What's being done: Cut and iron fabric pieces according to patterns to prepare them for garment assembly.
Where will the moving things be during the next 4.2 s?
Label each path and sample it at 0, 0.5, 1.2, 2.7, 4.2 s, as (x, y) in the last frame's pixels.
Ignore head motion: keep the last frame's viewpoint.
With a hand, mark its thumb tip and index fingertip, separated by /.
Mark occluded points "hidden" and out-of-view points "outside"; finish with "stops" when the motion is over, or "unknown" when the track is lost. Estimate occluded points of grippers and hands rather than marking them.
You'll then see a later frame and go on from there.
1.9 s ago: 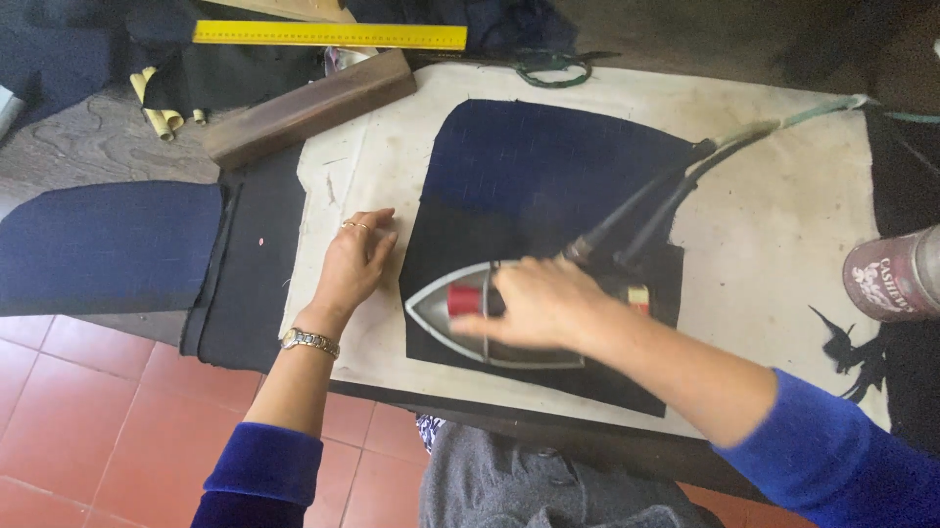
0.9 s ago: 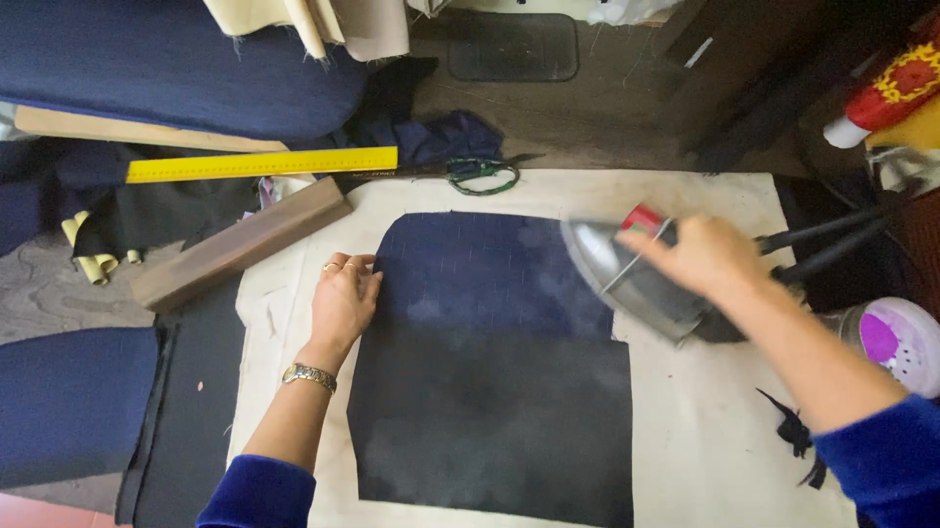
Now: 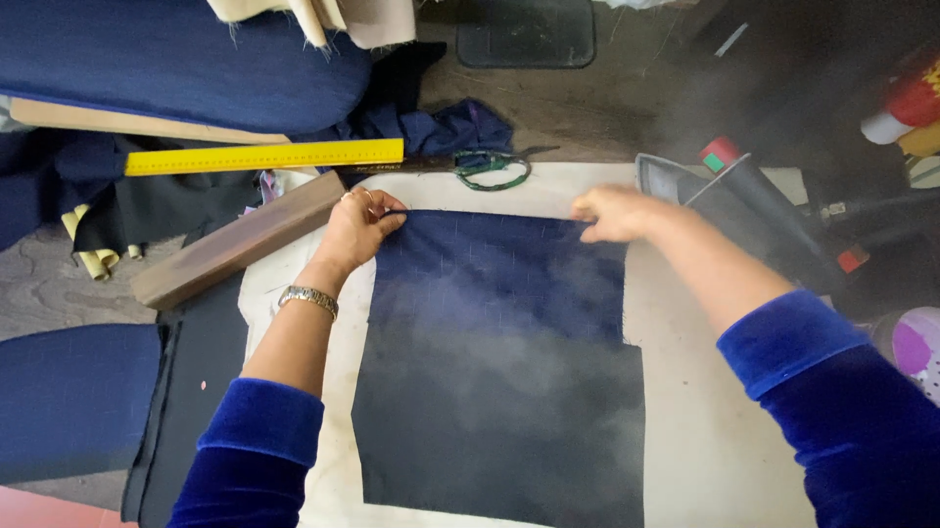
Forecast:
navy and black fabric piece: (499, 359) (509, 314) (510, 338) (507, 350) (507, 345)
left hand: (404, 220)/(402, 209) (388, 216)/(391, 219) (395, 356)/(388, 327) (382, 373)/(360, 358) (389, 379)/(377, 386)
right hand: (584, 238)/(568, 216) (631, 218)/(629, 216) (647, 398)/(654, 393) (627, 391)/(638, 385) (638, 387)/(642, 381)

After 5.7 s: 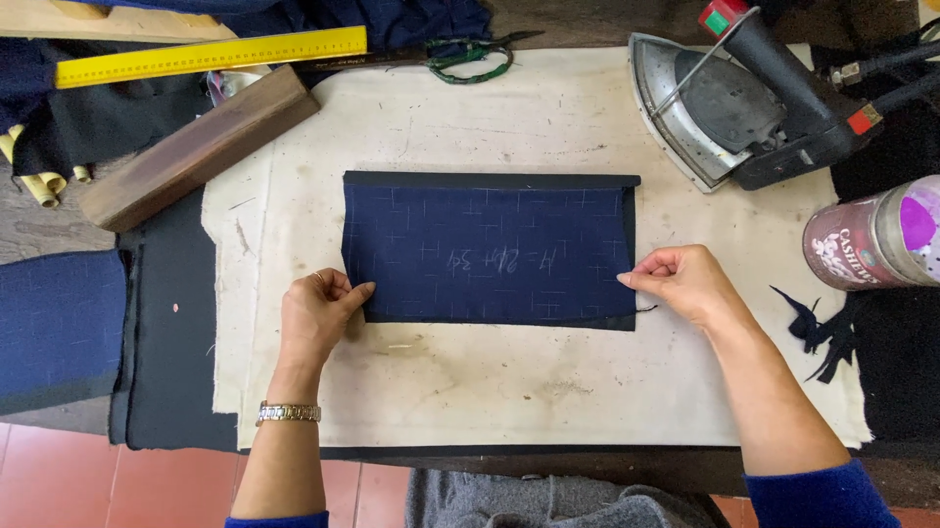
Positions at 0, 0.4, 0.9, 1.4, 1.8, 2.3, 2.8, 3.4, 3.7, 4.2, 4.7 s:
steam iron with red-tipped handle: (742, 109) (742, 109) (742, 109) (742, 109) (742, 109) (744, 106) (642, 165) (639, 195) (597, 194) (447, 194) (443, 191)
left hand: (369, 292)/(356, 299) (370, 293)/(356, 299) (375, 267)/(342, 258) (495, 244)/(478, 184) (496, 237)/(470, 181) (495, 237)/(468, 177) (476, 228)/(449, 178) (472, 229)/(448, 179) (443, 224)/(416, 177) (369, 247)/(330, 214) (361, 283)/(360, 268)
right hand: (626, 285)/(630, 278) (626, 284)/(632, 278) (624, 263)/(640, 264) (489, 229)/(492, 183) (542, 216)/(570, 179) (726, 50)/(743, 50) (604, 127)/(656, 137) (598, 185)/(648, 184) (550, 188)/(614, 190) (369, 176)/(430, 172) (364, 178)/(428, 168)

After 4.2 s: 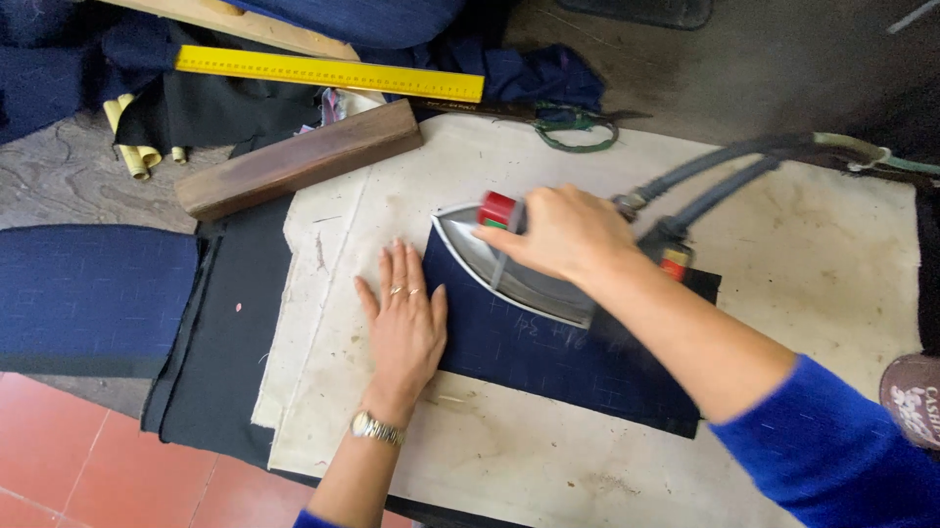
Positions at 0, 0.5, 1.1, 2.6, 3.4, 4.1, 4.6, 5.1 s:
steam iron with red-tipped handle: (546, 267) (542, 263) (728, 333) (734, 396) (853, 279) (846, 280) stops
long wooden block: (298, 158) (298, 158) (298, 158) (300, 163) (389, 175) (630, 276) (519, 243) (601, 354)
left hand: (444, 293)/(413, 251) (432, 330)/(434, 314) (476, 291)/(463, 244) (365, 168)/(353, 111) (425, 210)/(424, 152) (627, 309)/(647, 258) (529, 271)/(548, 217) (588, 378)/(620, 333)
right hand: (481, 238)/(536, 244) (476, 240)/(533, 237) (691, 325)/(737, 334) (708, 377)/(753, 384) (841, 186)/(861, 270) (850, 216)/(873, 245) (840, 218)/(865, 251) (856, 209)/(889, 230)

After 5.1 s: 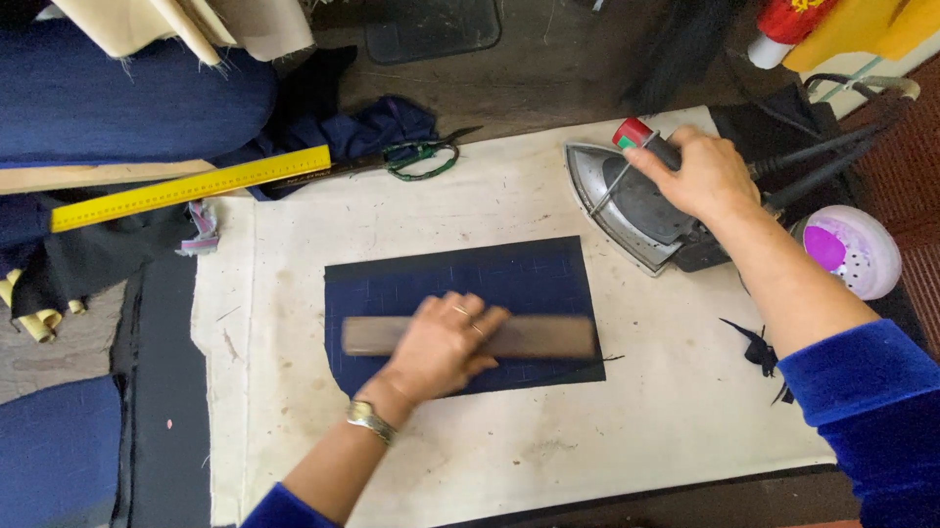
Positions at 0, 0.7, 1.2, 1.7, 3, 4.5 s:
navy and black fabric piece: (463, 293) (465, 324) (458, 281) (451, 244) (447, 318) (447, 318)
long wooden block: (468, 336) (239, 277) stops
green-handled scissors: (385, 160) (385, 160) (385, 160) (385, 160) (385, 160) (464, 207)
left hand: (488, 360)/(499, 312) (445, 260)/(444, 218) (505, 201)/(506, 210) (358, 304)/(355, 309) (443, 340)/(410, 299) (357, 342)/(316, 313)
right hand: (634, 145)/(672, 152) (533, 257)/(532, 250) (647, 258)/(610, 216) (635, 270)/(579, 284) (469, 348)/(460, 301) (534, 248)/(528, 196)

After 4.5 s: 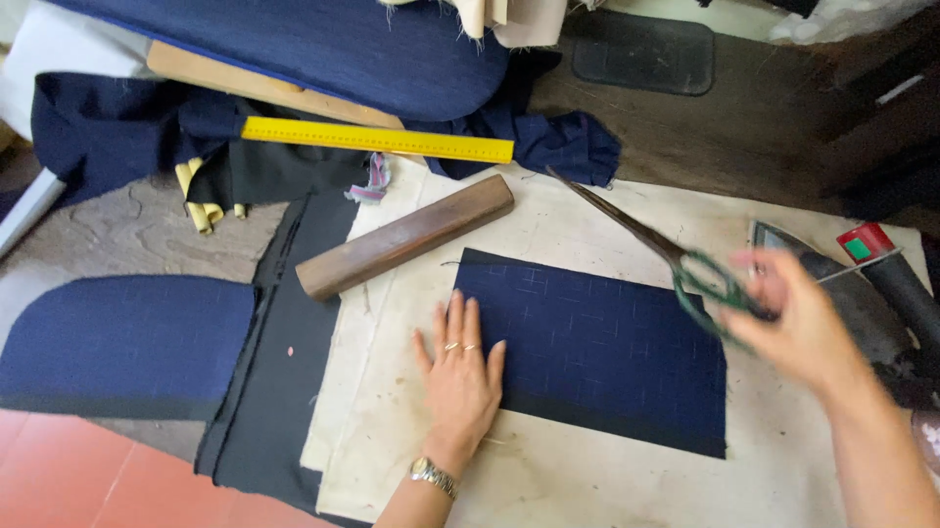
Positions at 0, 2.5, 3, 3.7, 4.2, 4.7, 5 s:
green-handled scissors: (668, 252) hidden (450, 493) (435, 505) (431, 506) stops
left hand: (502, 343)/(471, 301) (438, 379)/(437, 392) (441, 374)/(435, 389) (441, 384)/(434, 395) stops

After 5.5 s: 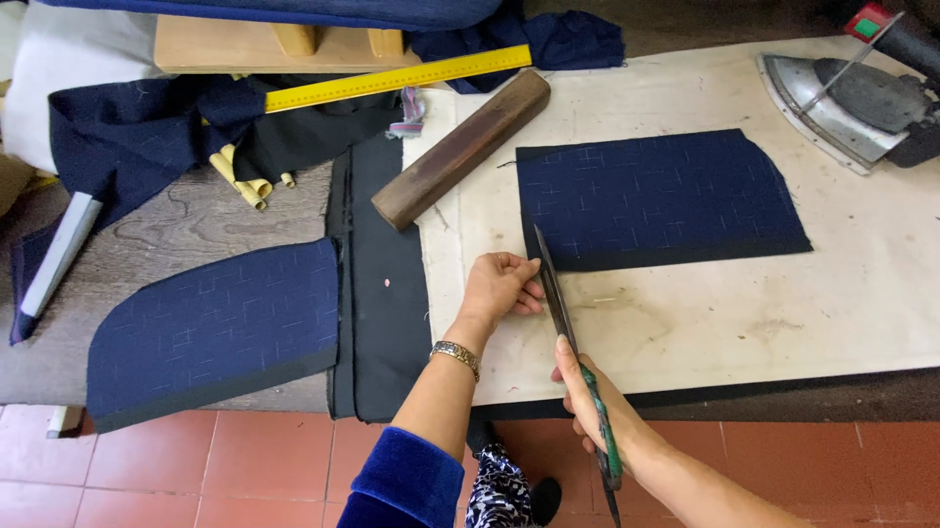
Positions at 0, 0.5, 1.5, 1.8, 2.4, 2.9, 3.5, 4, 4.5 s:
green-handled scissors: (567, 345) (575, 341) (579, 342) (581, 343) (571, 306) (575, 301) (562, 268) (557, 250) (552, 248)
right hand: (566, 337)/(554, 386) (581, 332)/(556, 381) (576, 331)/(577, 384) (578, 331)/(579, 389) (568, 291)/(564, 348) (572, 291)/(570, 346) (557, 258)/(562, 311) (552, 240)/(550, 292) (548, 238)/(545, 289)

